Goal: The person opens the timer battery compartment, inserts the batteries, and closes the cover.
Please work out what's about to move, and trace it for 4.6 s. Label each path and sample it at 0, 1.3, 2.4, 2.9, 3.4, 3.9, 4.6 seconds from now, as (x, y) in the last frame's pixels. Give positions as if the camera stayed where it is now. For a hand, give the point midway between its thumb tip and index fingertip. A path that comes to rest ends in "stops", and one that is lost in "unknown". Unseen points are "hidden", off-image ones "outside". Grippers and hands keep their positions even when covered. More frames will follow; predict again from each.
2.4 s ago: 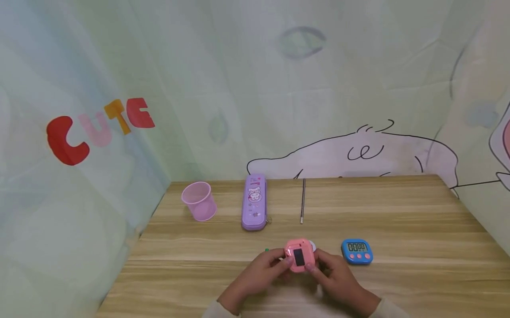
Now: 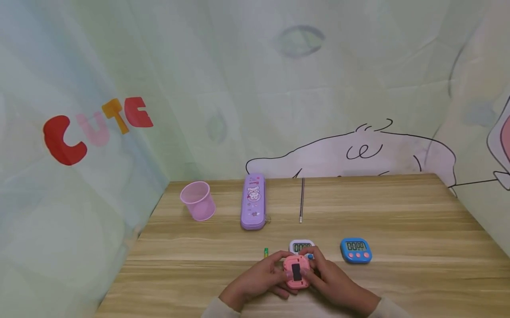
pink digital timer: (296, 271) (299, 274) (301, 275) (301, 276) (301, 273) (300, 269) (284, 255)
left hand: (284, 264) (288, 267) (291, 268) (292, 271) (291, 267) (288, 262) (273, 248)

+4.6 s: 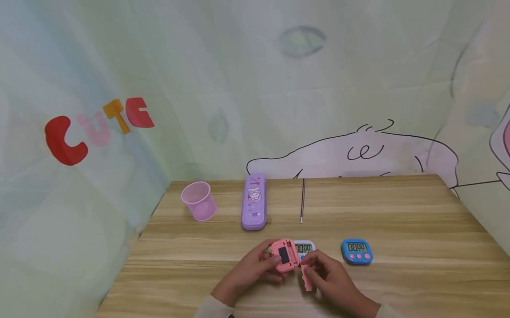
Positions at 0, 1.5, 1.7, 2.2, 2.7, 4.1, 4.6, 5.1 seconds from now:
pink digital timer: (284, 255) (247, 235) (247, 235) (247, 234) (248, 234) (249, 234) (249, 235) (254, 238)
pink battery cover: (306, 277) (299, 299) stops
green battery: (266, 256) (266, 256) (266, 256) (266, 256) (266, 256) (265, 266) (268, 269) (281, 253)
left hand: (273, 249) (236, 227) (236, 227) (236, 225) (236, 226) (237, 227) (238, 228) (243, 231)
right hand: (293, 264) (285, 282) (284, 282) (269, 268) (256, 252) (255, 265) (258, 267) (269, 253)

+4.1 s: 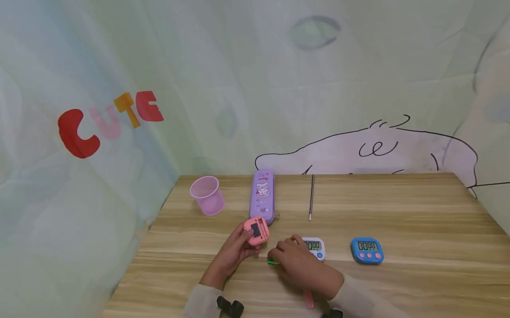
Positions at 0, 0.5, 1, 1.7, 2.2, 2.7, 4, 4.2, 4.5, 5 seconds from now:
pink digital timer: (257, 231) (257, 232) (262, 234) (281, 248) (281, 251) stops
green battery: (273, 262) (276, 265) (289, 251) (292, 256) (290, 250) stops
left hand: (245, 223) (246, 224) (251, 227) (270, 242) (271, 245) stops
right hand: (263, 261) (265, 264) (277, 250) (280, 245) (279, 247) (280, 241) (277, 246) stops

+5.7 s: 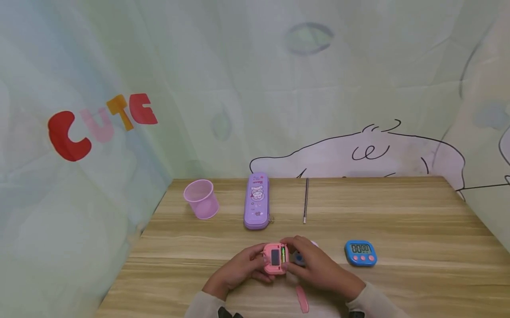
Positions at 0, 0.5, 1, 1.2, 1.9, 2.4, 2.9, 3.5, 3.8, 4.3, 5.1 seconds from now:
pink battery cover: (303, 299) (303, 299) (303, 299) (303, 299) (303, 298) (303, 299) (304, 299) (298, 280) (292, 263) (285, 253) (285, 254)
right hand: (271, 251) (271, 250) (272, 250) (276, 256) (287, 292) (290, 297) (291, 300) (285, 272) (281, 255) (275, 245) (276, 244)

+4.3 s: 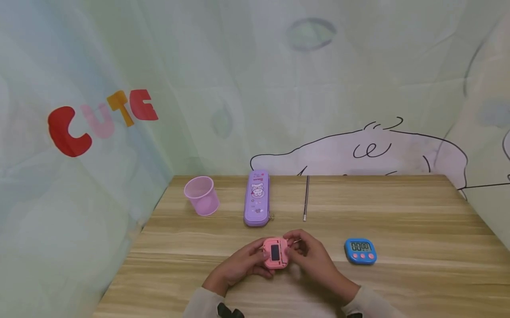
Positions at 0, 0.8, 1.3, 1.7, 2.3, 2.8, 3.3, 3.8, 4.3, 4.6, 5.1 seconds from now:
pink digital timer: (275, 253) (275, 253) (275, 253) (275, 253) (276, 253) (276, 253) (275, 250) (273, 246) (278, 243) (280, 243) (282, 242)
pink battery cover: (284, 251) (284, 251) (284, 251) (284, 251) (284, 251) (284, 252) (283, 248) (282, 243) (286, 239) (287, 238) (290, 238)
left hand: (264, 246) (265, 246) (264, 246) (264, 246) (264, 247) (265, 246) (264, 243) (262, 239) (263, 239) (265, 236) (268, 234)

